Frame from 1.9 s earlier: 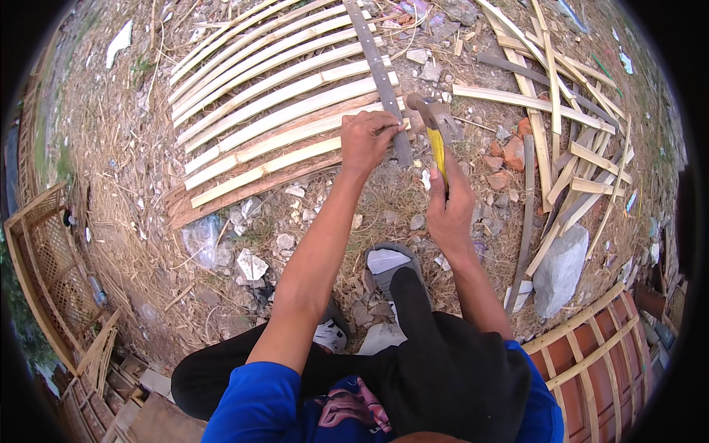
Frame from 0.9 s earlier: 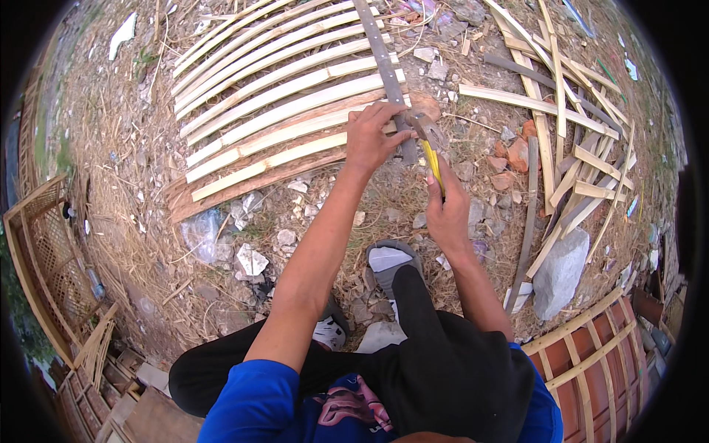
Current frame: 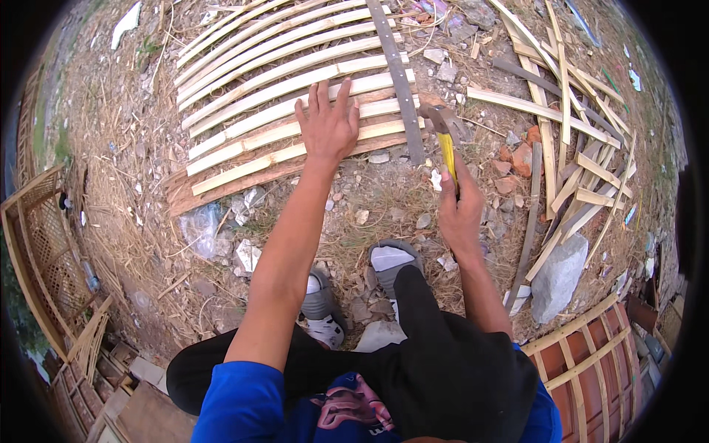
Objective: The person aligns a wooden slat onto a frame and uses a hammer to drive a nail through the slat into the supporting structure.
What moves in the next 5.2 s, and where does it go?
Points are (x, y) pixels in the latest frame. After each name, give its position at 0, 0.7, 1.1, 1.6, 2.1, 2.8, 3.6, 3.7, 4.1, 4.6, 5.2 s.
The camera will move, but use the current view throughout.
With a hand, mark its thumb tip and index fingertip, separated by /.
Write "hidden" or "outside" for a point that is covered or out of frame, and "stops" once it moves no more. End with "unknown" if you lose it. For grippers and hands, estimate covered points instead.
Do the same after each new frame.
claw hammer with yellow and black handle: (446, 147) (446, 148) (461, 141) (454, 150) (481, 153) (457, 137) (448, 157) (443, 148) (442, 145) (442, 155) (455, 161)
right hand: (446, 172)/(449, 153) (444, 174)/(449, 151) (458, 172)/(464, 143) (454, 175)/(460, 151) (455, 177)/(462, 151) (454, 168)/(462, 139) (441, 174)/(447, 159) (446, 170)/(450, 155) (449, 170)/(453, 150) (447, 180)/(451, 159) (452, 181)/(455, 168)

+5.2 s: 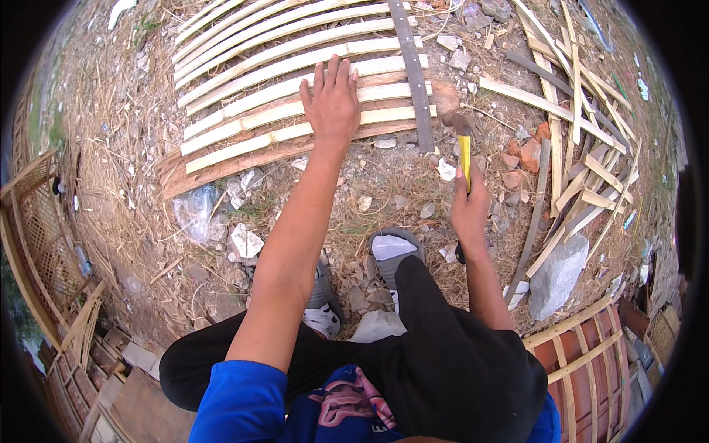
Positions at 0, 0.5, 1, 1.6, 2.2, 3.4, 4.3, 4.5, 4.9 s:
claw hammer with yellow and black handle: (464, 152) (455, 149) (456, 152) (455, 131) (459, 141) (459, 170) (455, 141) (456, 141) (462, 142)
left hand: (353, 77)/(344, 62) (352, 78)/(343, 62) (353, 76)/(344, 62) (347, 79)/(340, 63) (351, 80)/(345, 64) (352, 77)/(339, 64) (419, 131)/(403, 95) (421, 130)/(415, 98) (427, 135)/(422, 96)
right hand: (461, 172)/(464, 158) (456, 172)/(462, 152) (457, 175)/(462, 155) (456, 159)/(461, 139) (458, 164)/(466, 141) (444, 180)/(450, 175) (423, 141)/(440, 151) (422, 141)/(440, 149) (438, 146)/(446, 154)

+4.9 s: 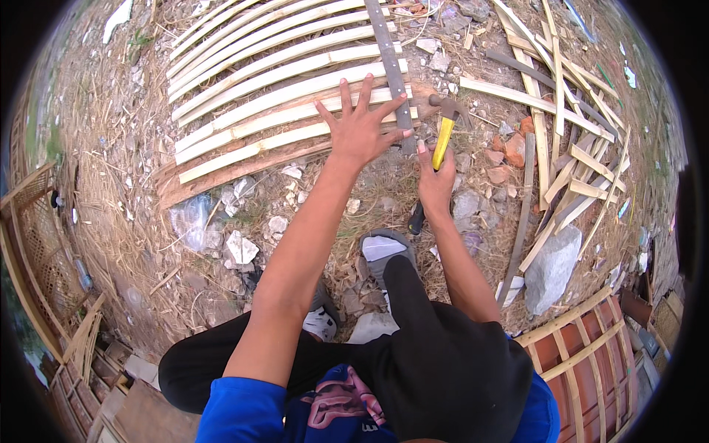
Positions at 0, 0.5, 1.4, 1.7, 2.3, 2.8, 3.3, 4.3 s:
claw hammer with yellow and black handle: (443, 141) (444, 137) (483, 145) (445, 143) (435, 149) (446, 131) (447, 145) (441, 143)
right hand: (420, 147)/(428, 154) (447, 160)/(450, 146) (462, 160)/(467, 137) (446, 162)/(450, 145) (448, 167)/(454, 145) (448, 152)/(452, 138) (446, 164)/(450, 151) (448, 164)/(454, 143)

